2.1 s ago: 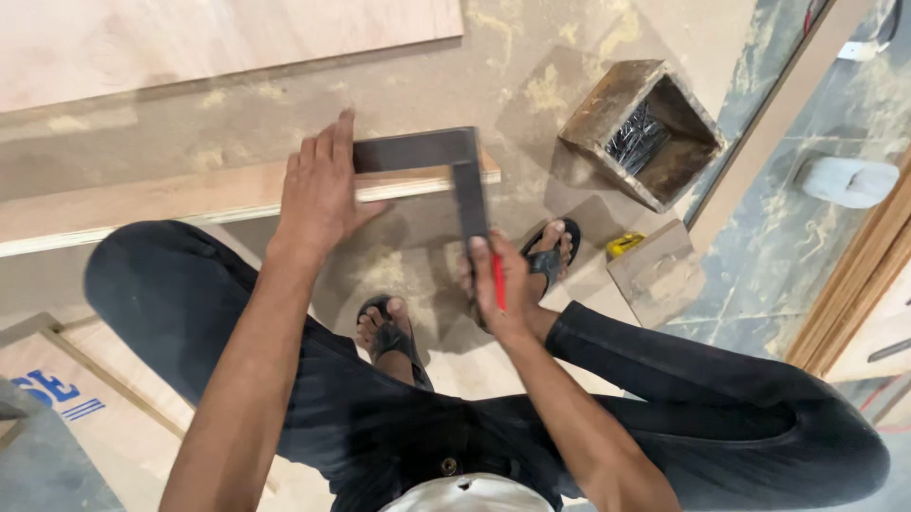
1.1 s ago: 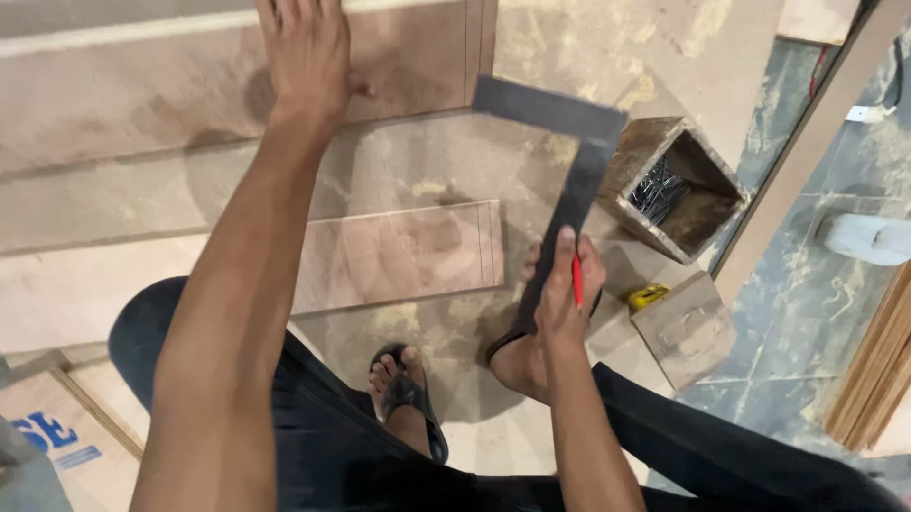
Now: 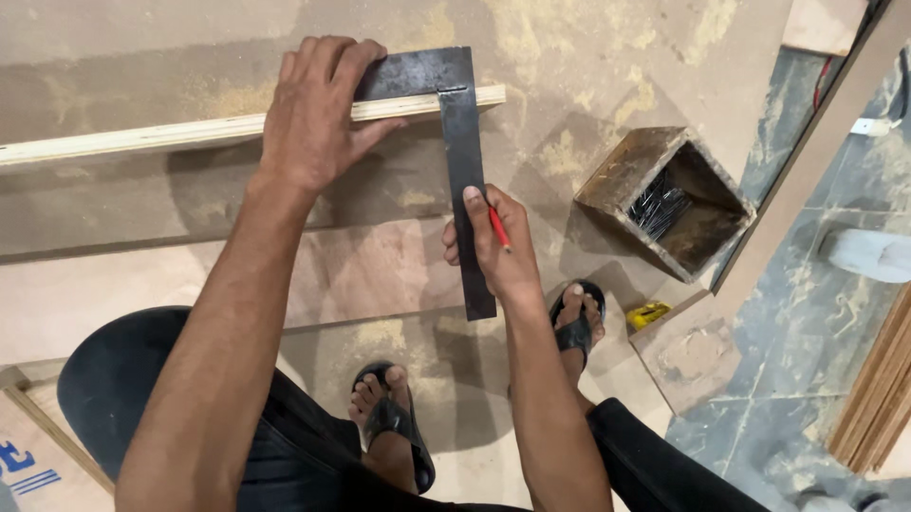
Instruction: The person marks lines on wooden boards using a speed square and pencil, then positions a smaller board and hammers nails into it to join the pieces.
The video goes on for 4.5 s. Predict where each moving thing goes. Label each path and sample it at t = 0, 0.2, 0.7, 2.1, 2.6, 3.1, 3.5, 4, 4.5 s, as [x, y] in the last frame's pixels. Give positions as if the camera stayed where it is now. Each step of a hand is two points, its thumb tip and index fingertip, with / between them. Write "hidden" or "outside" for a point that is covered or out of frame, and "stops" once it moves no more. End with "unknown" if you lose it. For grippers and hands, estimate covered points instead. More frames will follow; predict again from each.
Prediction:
dark metal try square: [460, 121] [459, 128] [454, 131] [451, 137] [452, 133] [448, 133] [452, 136] [450, 138] [460, 131]
red pencil: [498, 228] [533, 204] [546, 191] [515, 179] [514, 176] [518, 186] [507, 175] [533, 187] [536, 183]
long plywood plank: [242, 129] [248, 134] [271, 136] [272, 144] [269, 142] [265, 143] [265, 145] [267, 145] [275, 143]
left hand: [401, 128]/[375, 54] [405, 117]/[373, 71] [398, 118]/[367, 78] [396, 121]/[362, 74] [395, 119]/[356, 81] [392, 118]/[355, 77] [392, 120]/[355, 76] [392, 125]/[359, 78] [385, 121]/[372, 80]
right hand: [472, 192]/[461, 219] [523, 172]/[496, 155] [530, 162]/[528, 152] [502, 161]/[497, 136] [500, 157]/[494, 133] [502, 165]/[496, 144] [493, 158]/[488, 131] [521, 168]/[518, 146] [524, 163]/[522, 139]

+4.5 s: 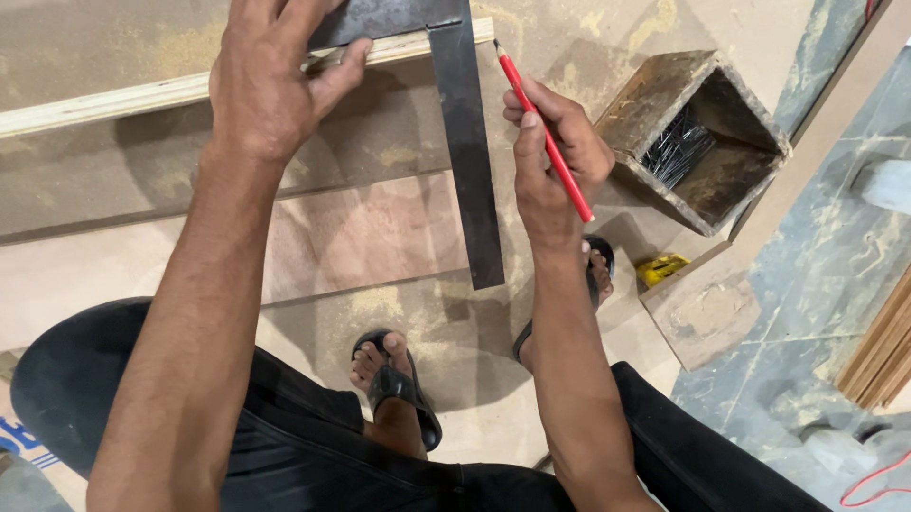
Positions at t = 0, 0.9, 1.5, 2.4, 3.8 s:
dark metal try square: [455, 71] [457, 72] [453, 73] [459, 72] outside
red pencil: [544, 134] [535, 130] [551, 136] [528, 117] outside
long plywood plank: [214, 88] [215, 89] [212, 91] [218, 88] [187, 91]
left hand: [359, 57]/[337, 2] [361, 61]/outside [362, 57]/outside [365, 59]/outside [392, 4]/outside
right hand: [529, 109]/[528, 78] [518, 106]/[513, 76] [532, 107]/[527, 83] [510, 92]/[506, 62] outside

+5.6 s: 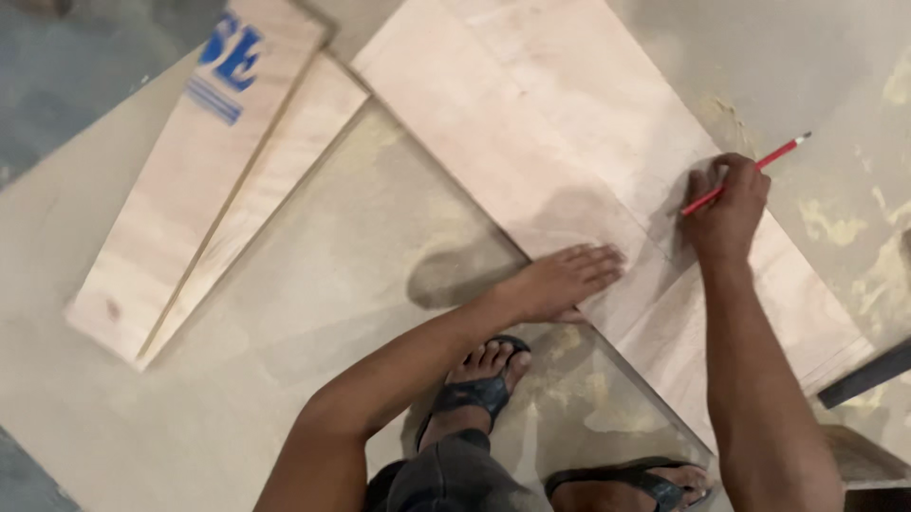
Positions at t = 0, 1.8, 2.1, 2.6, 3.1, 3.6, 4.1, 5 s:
red pencil: [744, 174] outside outside outside outside outside outside [428, 188]
long plywood plank: [534, 220] [440, 293] stops
long plywood plank: [641, 156] [469, 261] stops
short plywood board with blue lettering: [192, 178] outside outside outside outside outside outside outside
left hand: [585, 325]/[620, 265] outside outside outside outside/[374, 4] outside/[390, 7] outside/[399, 16] outside/[423, 25]
right hand: [695, 174]/[719, 165] [418, 27]/outside [465, 41]/outside [478, 27]/[485, 8] [477, 33]/[483, 20] [477, 39]/[483, 27] [483, 34]/[488, 21] [411, 172]/[402, 153]

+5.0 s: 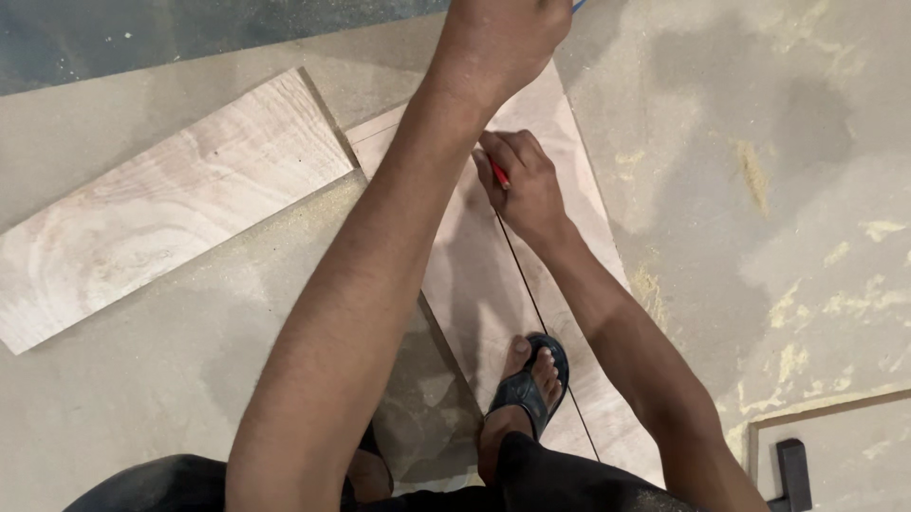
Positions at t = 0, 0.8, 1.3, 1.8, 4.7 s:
red pencil: [497, 171] [473, 151] [569, 105] [517, 77] [561, 137]
short plywood board with blue lettering: [576, 6] hidden hidden [498, 26] [486, 127]
left hand: outside/[543, 20] [526, 1]/[527, 30] unknown
right hand: [480, 154]/[481, 133] [466, 144]/[464, 125] [537, 123]/[544, 92] [502, 66]/[504, 45] [566, 140]/[568, 129]

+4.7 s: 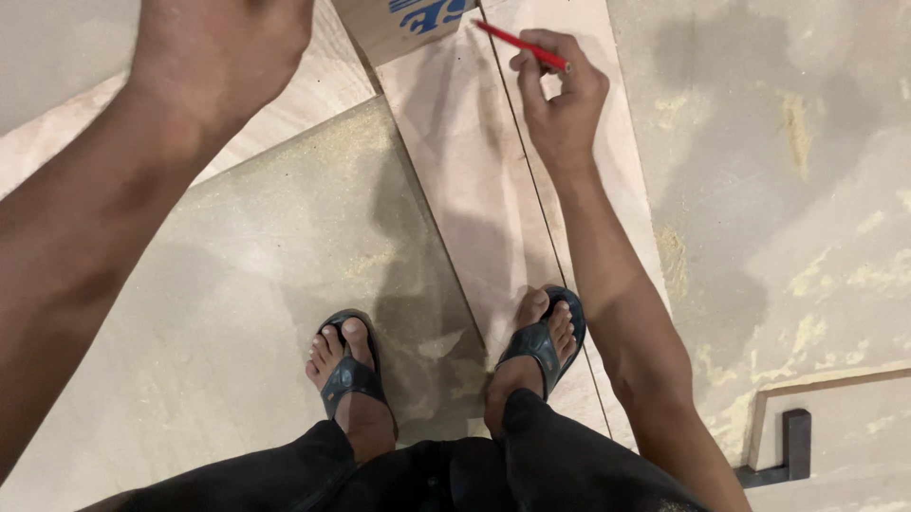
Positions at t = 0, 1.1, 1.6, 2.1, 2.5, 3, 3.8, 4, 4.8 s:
red pencil: [521, 46] [492, 71] [491, 77] [479, 96] [479, 96] [599, 37] outside [800, 439] [573, 469]
long plywood plank: [491, 249] [491, 249] [491, 249] [491, 249] [491, 249] [491, 249] [491, 249] [491, 249] [602, 192]
short plywood board with blue lettering: [406, 21] [403, 52] [408, 57] [401, 54] [396, 51] outside outside outside [436, 158]
left hand: outside/[288, 2] [284, 5]/[270, 21] [276, 15]/[269, 50] unknown
right hand: [527, 49]/[527, 34] [500, 80]/[493, 61] [501, 88]/[491, 68] [486, 108]/[477, 87] [484, 109]/[477, 85] [580, 54]/[575, 18] outside [803, 450]/[801, 440] [653, 317]/[721, 315]

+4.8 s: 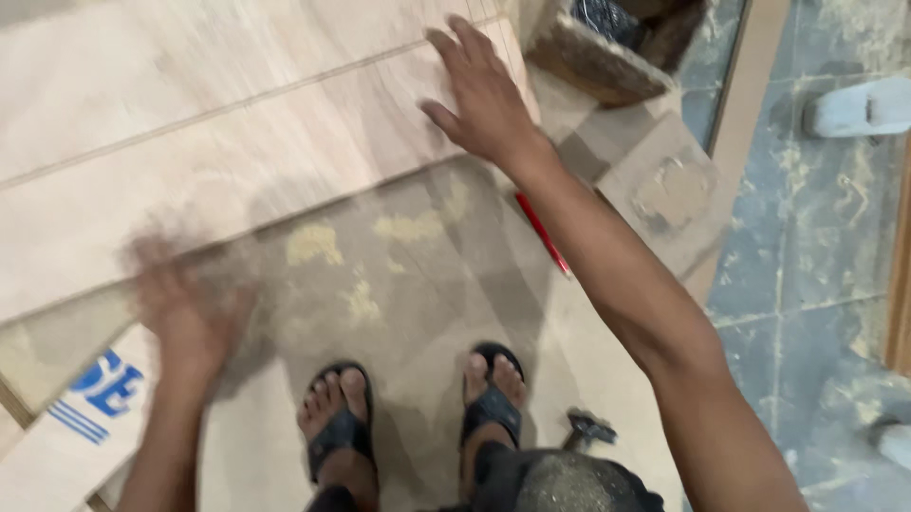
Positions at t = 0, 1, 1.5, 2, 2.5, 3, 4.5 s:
long plywood plank: [263, 164] [269, 212] [271, 166] [291, 145] [291, 145] [375, 108] [279, 129]
ball-peen hammer: [585, 432] [585, 432] [585, 432] [585, 432] [585, 432] [606, 433] [513, 44]
small bunch of nails: hidden hidden hidden outside [531, 131] [646, 415] [489, 115]
left hand: [251, 298]/[185, 255] [252, 258]/[203, 164] [255, 229]/[223, 129] [461, 87]/[468, 56] [458, 105]/[470, 80] [373, 157]/[376, 153] [433, 0]/outside
right hand: [427, 107]/[437, 37] [558, 3]/outside [616, 63]/[618, 48] [669, 14]/[663, 6] [550, 122]/[546, 119] [623, 392]/[642, 397] [505, 104]/[507, 116]

